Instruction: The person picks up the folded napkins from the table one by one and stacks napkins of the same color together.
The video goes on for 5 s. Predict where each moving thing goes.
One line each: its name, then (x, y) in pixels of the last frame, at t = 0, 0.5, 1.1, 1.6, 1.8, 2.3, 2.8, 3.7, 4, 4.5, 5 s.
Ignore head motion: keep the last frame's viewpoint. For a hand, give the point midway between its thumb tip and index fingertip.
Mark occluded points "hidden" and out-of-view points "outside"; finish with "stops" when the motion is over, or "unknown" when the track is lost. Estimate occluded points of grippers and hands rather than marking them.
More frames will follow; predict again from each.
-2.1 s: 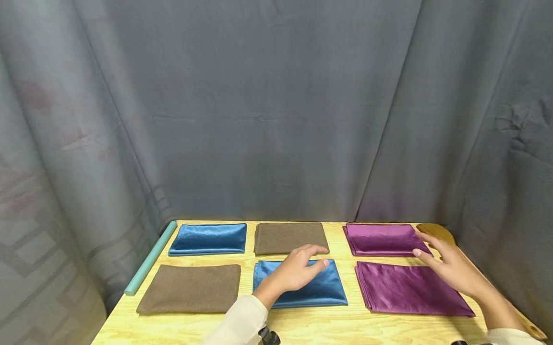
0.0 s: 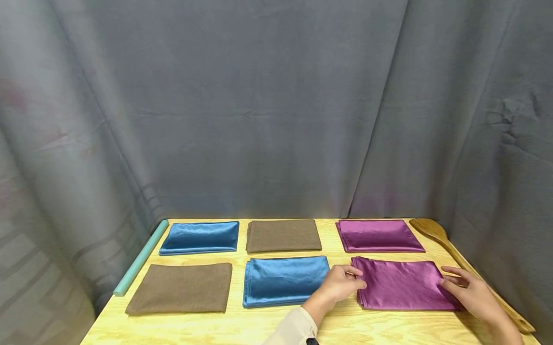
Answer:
folded purple satin napkin: (404, 284) (406, 284) (406, 286) (402, 285) (402, 286) (403, 283) (403, 280) (389, 243) (387, 232) (385, 229) (382, 230)
left hand: (371, 285) (377, 286) (383, 289) (378, 288) (377, 289) (373, 289) (373, 283) (363, 246) (356, 237) (355, 230) (353, 232)
right hand: (445, 278) (442, 279) (440, 280) (440, 283) (441, 281) (444, 277) (444, 274) (431, 239) (427, 228) (418, 221) (413, 222)

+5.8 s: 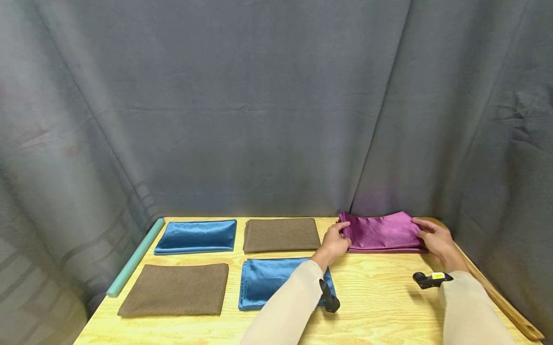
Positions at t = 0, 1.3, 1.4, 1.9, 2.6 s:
left hand: (354, 235) (352, 237) (352, 237) (352, 237) (334, 230)

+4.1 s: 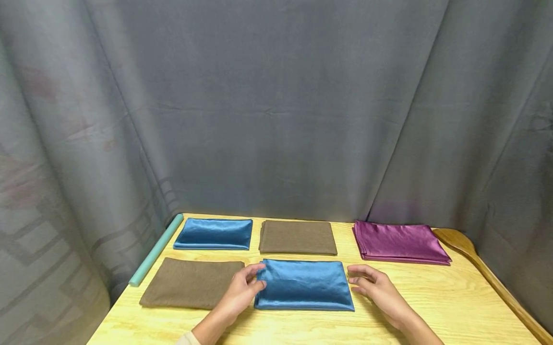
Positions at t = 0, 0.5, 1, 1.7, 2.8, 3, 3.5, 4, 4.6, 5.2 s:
folded blue satin napkin: (304, 285) (306, 286) (306, 288) (308, 288) (314, 288) (314, 288) (314, 286) (314, 282) (309, 272) (273, 247)
left hand: (268, 278) (272, 281) (277, 284) (284, 279) (280, 284) (281, 288) (281, 285) (280, 279) (273, 268) (241, 242)
right hand: (355, 277) (351, 280) (348, 282) (347, 283) (355, 286) (355, 286) (355, 283) (356, 280) (352, 272) (320, 250)

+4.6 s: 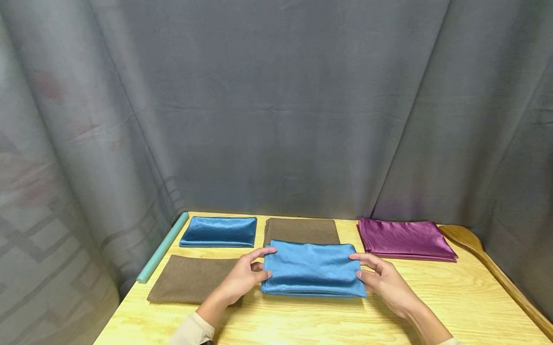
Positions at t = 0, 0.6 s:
folded blue satin napkin: (313, 268) (278, 243)
left hand: (277, 265) (246, 239)
right hand: (357, 268) (324, 247)

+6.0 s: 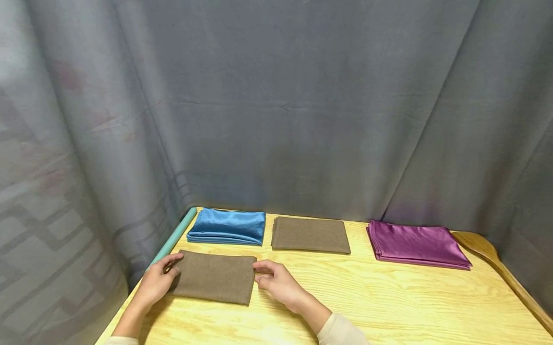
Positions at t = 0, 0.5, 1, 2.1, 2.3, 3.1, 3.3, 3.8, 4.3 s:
folded brown napkin: (211, 277) (212, 277) (214, 277) (219, 279) (221, 279) (225, 277) (227, 274) (243, 261) (281, 230)

